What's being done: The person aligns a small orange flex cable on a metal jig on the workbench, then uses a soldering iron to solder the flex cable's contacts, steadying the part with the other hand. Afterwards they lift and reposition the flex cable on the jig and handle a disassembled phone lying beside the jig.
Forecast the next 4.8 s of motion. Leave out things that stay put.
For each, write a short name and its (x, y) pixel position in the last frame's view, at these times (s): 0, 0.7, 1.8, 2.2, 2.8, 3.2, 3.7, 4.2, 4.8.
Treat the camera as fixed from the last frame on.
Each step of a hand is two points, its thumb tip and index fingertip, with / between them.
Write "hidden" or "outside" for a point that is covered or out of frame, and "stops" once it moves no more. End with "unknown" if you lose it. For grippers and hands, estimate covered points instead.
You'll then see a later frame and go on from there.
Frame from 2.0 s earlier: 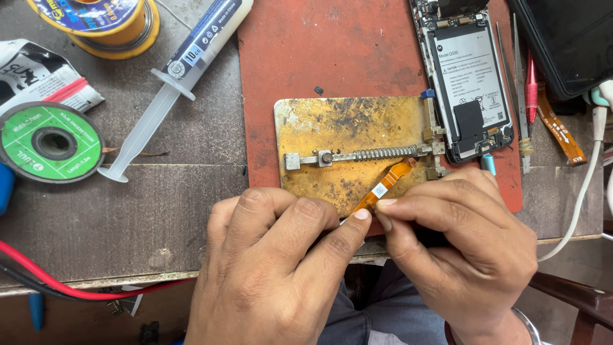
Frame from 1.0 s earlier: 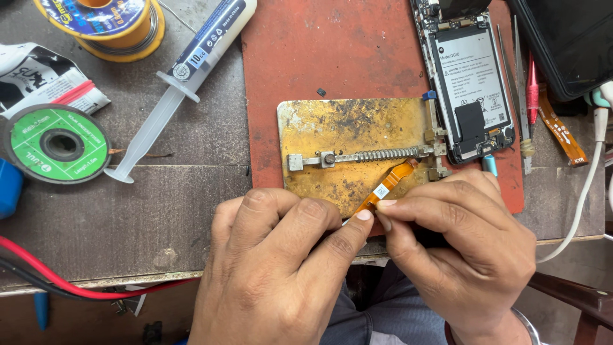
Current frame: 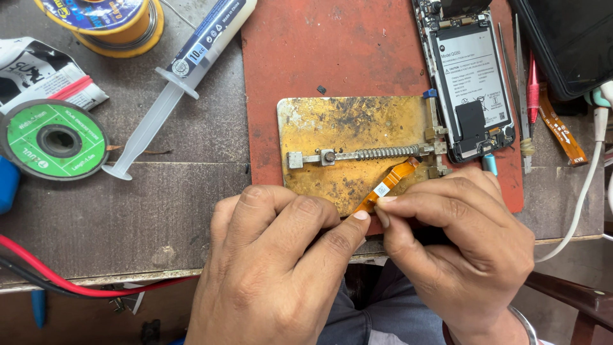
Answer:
orange flex cable with white label: (382, 189) (382, 189) (382, 189) (382, 190) (382, 189) (382, 189) (383, 189) (382, 189) (391, 206)
left hand: (348, 256)/(356, 216) (349, 253)/(356, 216) (350, 253)/(358, 216) (350, 251)/(358, 218) (352, 250)/(360, 216) (353, 248)/(360, 218) (351, 250)/(359, 219) (350, 251)/(360, 221) (356, 247)/(367, 231)
right hand: (383, 211)/(395, 197) (386, 213)/(393, 196) (385, 212)/(392, 198) (386, 214)/(394, 199) (385, 211)/(395, 197) (384, 213)/(391, 199) (385, 214)/(394, 202) (384, 212)/(390, 198) (435, 186)/(444, 172)

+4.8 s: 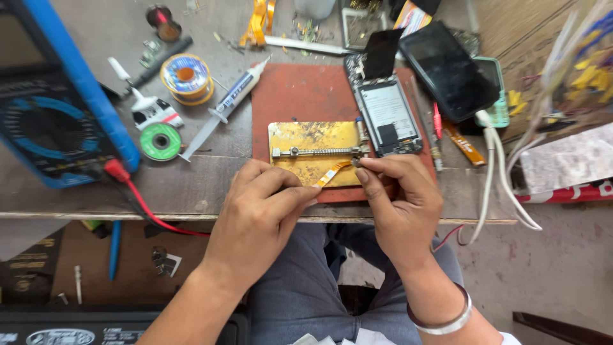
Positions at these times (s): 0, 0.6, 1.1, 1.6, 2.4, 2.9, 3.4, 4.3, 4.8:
orange flex cable with white label: (329, 175) (320, 170) stops
flux paste syringe: (222, 110) (222, 110) (220, 113) (405, 67) (416, 143) (416, 155) stops
left hand: (311, 202)/(315, 189) (291, 190)/(299, 186) (295, 190)/(302, 185) (297, 193)/(299, 181) (303, 195)/(300, 175) (304, 199)/(300, 189) stops
right hand: (363, 171)/(367, 161) (345, 124)/(347, 113) (263, 111)/(232, 88) (351, 96)/(367, 61) (385, 156)/(519, 117) (385, 162)/(520, 135) (387, 165)/(517, 139) (390, 163)/(518, 141) (392, 162)/(522, 137)

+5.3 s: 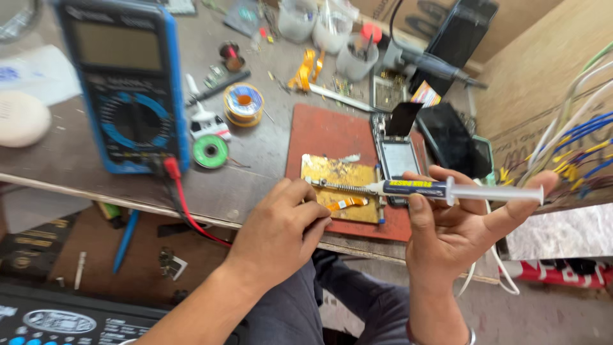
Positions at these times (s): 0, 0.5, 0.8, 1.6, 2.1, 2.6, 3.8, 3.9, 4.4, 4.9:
flux paste syringe: (443, 191) (268, 139) (271, 131) (288, 130) stops
grey and black soldering iron: (434, 66) (434, 66) (434, 66) (460, 58) (472, 179) (421, 95) (432, 85) (426, 91) (425, 91) (467, 215)
left hand: (326, 223)/(323, 217) (322, 227)/(322, 219) (323, 227)/(325, 216) (350, 205)/(352, 197) (324, 222)/(324, 214) (322, 223)/(322, 216) (323, 222)/(324, 214) (323, 221)/(324, 212) (323, 222)/(328, 210) (316, 177)/(315, 151)
right hand: (413, 186)/(544, 184) (299, 137)/(287, 124) (303, 132)/(283, 114) (431, 45)/(422, 45) (434, 157)/(417, 138) (396, 89)/(399, 74) (407, 75)/(412, 69) (403, 86)/(404, 74) (406, 90)/(405, 75) (435, 194)/(446, 166)

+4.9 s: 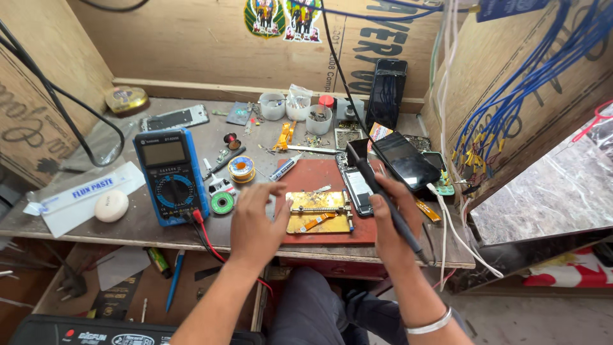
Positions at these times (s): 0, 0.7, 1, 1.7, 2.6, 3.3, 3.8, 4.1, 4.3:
flux paste syringe: (277, 175) (299, 157) (318, 159) (310, 164) stops
grey and black soldering iron: (386, 203) (388, 227) (388, 229) (369, 203) (320, 162) stops
left hand: (290, 203)/(284, 186) (309, 157)/(305, 145) (330, 160)/(326, 145) (282, 228)/(283, 220) (283, 238)/(283, 232) stops
right hand: (375, 197)/(380, 176) (373, 211)/(374, 193) (371, 211)/(372, 194) (346, 200)/(354, 190) (303, 163)/(308, 165) stops

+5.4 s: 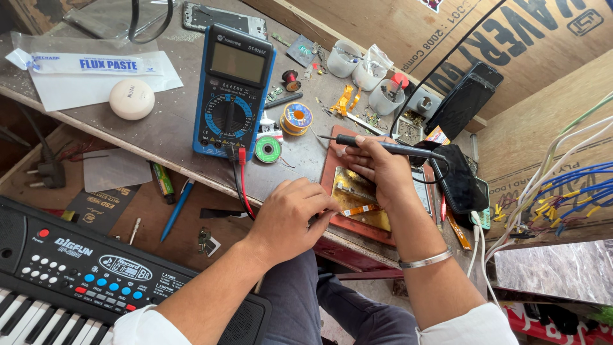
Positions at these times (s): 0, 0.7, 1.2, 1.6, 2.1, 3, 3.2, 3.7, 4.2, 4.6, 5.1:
grey and black soldering iron: (381, 147) (440, 251) (429, 258) (426, 253) (417, 258) stops
left hand: (329, 216)/(333, 210) (348, 221)/(353, 212) (351, 220)/(356, 208) (348, 221)/(352, 211) (348, 223)/(350, 214) (345, 222)/(350, 215) (346, 221)/(349, 214) (347, 221)/(349, 215) (345, 222)/(349, 215) stops
right hand: (362, 139)/(360, 142) (421, 242)/(418, 218) (403, 235)/(411, 227) (407, 237)/(415, 226) (387, 241)/(395, 228) stops

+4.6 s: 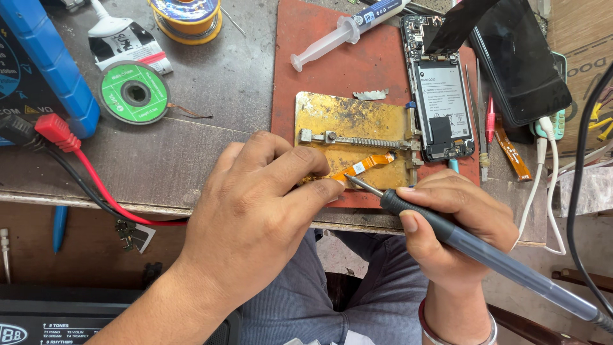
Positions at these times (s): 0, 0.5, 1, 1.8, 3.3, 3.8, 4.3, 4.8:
grey and black soldering iron: (459, 240) (459, 239) (461, 240) (463, 240) (461, 253) (464, 246) stops
left hand: (320, 203)/(335, 185) (319, 204)/(335, 186) (318, 203)/(334, 187) (319, 204)/(335, 189) (328, 214)/(337, 202) (329, 214)/(337, 205) stops
right hand: (404, 209)/(412, 183) (404, 208)/(412, 185) (405, 208)/(413, 187) (408, 208)/(416, 186) (397, 218)/(410, 198) stops

